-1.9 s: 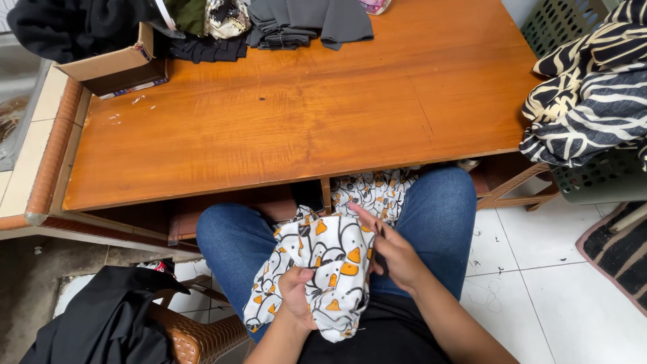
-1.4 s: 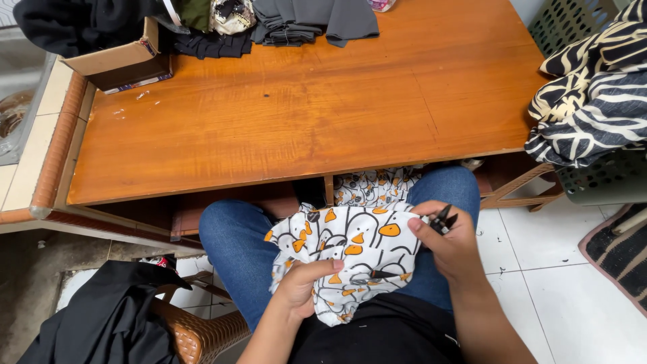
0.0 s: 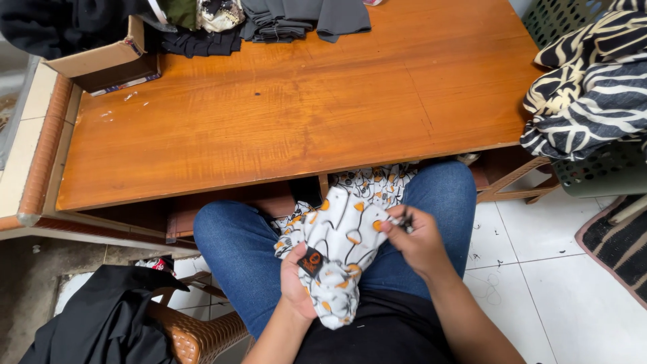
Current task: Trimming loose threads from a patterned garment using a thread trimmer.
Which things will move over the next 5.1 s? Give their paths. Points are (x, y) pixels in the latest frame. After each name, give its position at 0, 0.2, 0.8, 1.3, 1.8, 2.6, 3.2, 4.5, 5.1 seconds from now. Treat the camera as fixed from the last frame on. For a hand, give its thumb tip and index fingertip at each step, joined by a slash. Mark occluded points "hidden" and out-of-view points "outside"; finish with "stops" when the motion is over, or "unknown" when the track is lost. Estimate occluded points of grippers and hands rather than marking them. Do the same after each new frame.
black thread trimmer: (403, 222) (431, 211) (409, 212) (407, 255) (412, 258) (406, 313) (402, 309) stops
left hand: (307, 245)/(341, 229) (313, 237)/(329, 227) (366, 266)/(366, 240) (353, 258)/(354, 233) (343, 259)/(342, 231) (352, 270)/(332, 228) (352, 271)/(336, 230) (335, 271)/(329, 234) (336, 272)/(330, 238)
right hand: (381, 226)/(381, 228) (403, 207)/(402, 206) (385, 202)/(382, 200) (366, 265)/(374, 246) (381, 254)/(381, 253) (394, 290)/(385, 327) (386, 278)/(388, 310) (384, 273)/(394, 307) (384, 273)/(395, 307)

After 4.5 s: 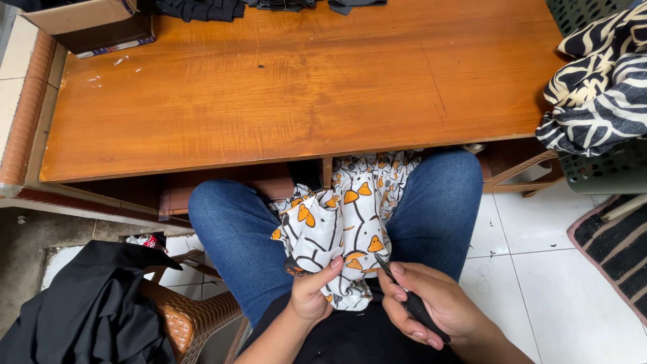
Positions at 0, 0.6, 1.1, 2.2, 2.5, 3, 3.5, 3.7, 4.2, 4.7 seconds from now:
white duck-patterned garment: (339, 227) (338, 228) (338, 228) (343, 230) (344, 229) (344, 229) (347, 223) stops
black thread trimmer: (411, 301) (412, 300) (412, 298) (404, 263) (443, 240) (424, 258) (422, 250) (434, 243) (407, 259) (404, 257)
left hand: (339, 258)/(333, 220) (340, 260)/(334, 224) (341, 262)/(335, 225) (350, 262)/(350, 234) (350, 261)/(350, 230) (354, 260)/(352, 226) (362, 250)/(351, 215) (358, 249)/(347, 213) (345, 234)/(351, 218) (353, 245)/(340, 210)
right hand: (392, 264)/(402, 299) (392, 264)/(401, 299) (392, 263)/(401, 297) (378, 252)/(385, 239) (422, 230)/(419, 231) (391, 244)/(391, 244) (396, 235)/(392, 238) (447, 252)/(424, 234) (397, 265)/(400, 252) (396, 260)/(394, 254)

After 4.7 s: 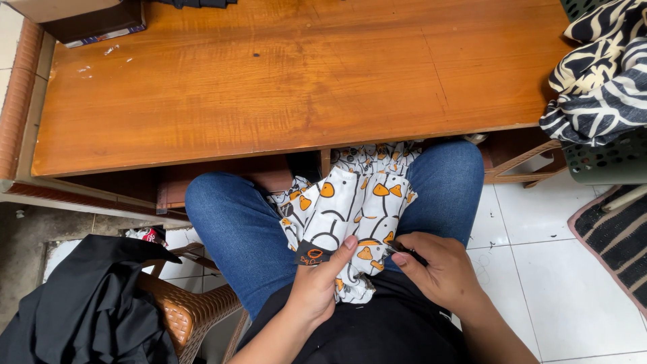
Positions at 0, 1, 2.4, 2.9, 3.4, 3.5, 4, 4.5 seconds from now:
white duck-patterned garment: (346, 214) (343, 216) (339, 219) (317, 218) (288, 236) (288, 235) (280, 242) (275, 236)
black thread trimmer: (406, 252) (401, 252) (422, 218) (451, 218) (413, 217) (408, 217) (329, 214) (365, 190)
left hand: (354, 240)/(340, 204) (357, 245)/(344, 211) (307, 223)/(344, 204) (266, 224)/(253, 203) (229, 252)/(205, 229) (222, 253)/(202, 231) (237, 256)/(221, 228) (219, 244)/(209, 225)
right hand: (397, 255)/(396, 248) (394, 254)/(400, 249) (392, 222)/(419, 228) (414, 217)/(445, 231) (380, 222)/(410, 230) (379, 220)/(406, 229) (305, 243)/(330, 216) (351, 193)/(357, 203)

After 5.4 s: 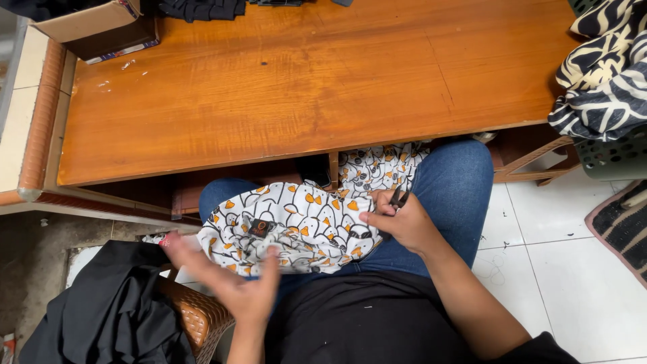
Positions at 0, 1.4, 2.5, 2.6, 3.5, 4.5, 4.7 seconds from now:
white duck-patterned garment: (303, 224) (312, 238) (320, 241) (319, 242) (316, 230) (318, 234) (320, 235)
black thread trimmer: (399, 198) (401, 234) (412, 263) (413, 263) (429, 238) (408, 276) (389, 288)
left hand: (270, 248)/(180, 246) (315, 244)/(329, 224) (344, 298)/(351, 309) (341, 296)/(349, 310) (343, 291)/(348, 302) (357, 268)/(360, 267) (367, 273)/(367, 266)
right hand: (362, 215)/(397, 214) (365, 248)/(397, 249) (380, 239)/(375, 242) (379, 239)/(376, 242) (407, 224)/(411, 220) (416, 286)/(401, 254) (386, 303)/(385, 269)

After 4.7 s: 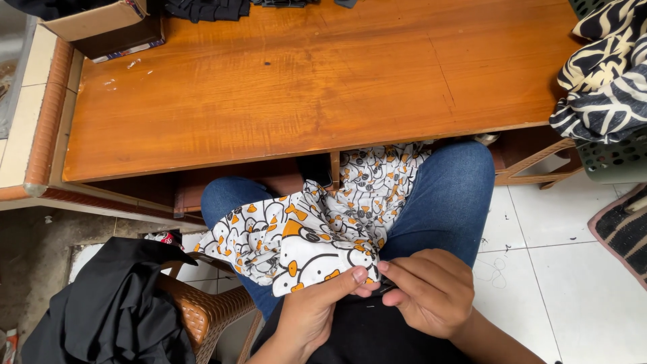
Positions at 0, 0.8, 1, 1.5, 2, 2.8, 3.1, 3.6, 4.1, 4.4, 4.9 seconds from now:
black thread trimmer: (386, 284) (386, 281) (386, 280) (386, 281) (385, 280) (386, 280) (421, 268) (405, 275) (387, 260) (424, 284) (404, 327)
left hand: (365, 270)/(365, 264) (368, 274)/(367, 262) (370, 274)/(366, 262) (369, 273)/(368, 266) (369, 271)/(372, 269) (369, 271)/(371, 267) (354, 267)/(344, 238) (312, 258)/(311, 218) (316, 278)/(307, 230) (301, 275)/(291, 239) (281, 270)/(271, 231)
right hand: (382, 299)/(382, 266) (379, 285)/(391, 270) (379, 283)/(390, 268) (379, 284)/(391, 268) (379, 283)/(390, 268) (386, 279)/(396, 266) (379, 314)/(399, 243) (375, 248)/(377, 242) (359, 245)/(357, 243) (395, 256)/(399, 254) (382, 296)/(374, 285)

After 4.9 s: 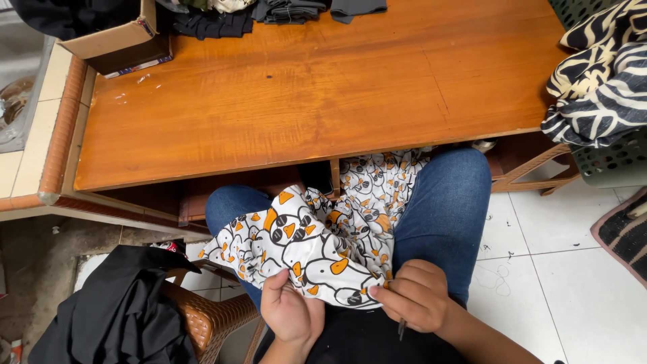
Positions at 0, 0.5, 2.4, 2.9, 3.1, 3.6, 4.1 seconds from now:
white duck-patterned garment: (318, 245) (314, 247) (394, 279) (372, 262) (378, 264) (381, 277) (369, 283)
black thread trimmer: (401, 327) (376, 321) hidden (561, 266) (581, 268) (589, 254) (573, 260)
left hand: (283, 273)/(273, 237) (283, 275)/(282, 236) (290, 291)/(294, 255) (271, 277)/(258, 253) (284, 273)/(280, 261) (234, 286)/(241, 297) (212, 299)/(218, 308)
right hand: (379, 296)/(372, 286) (358, 304)/(352, 294) unknown

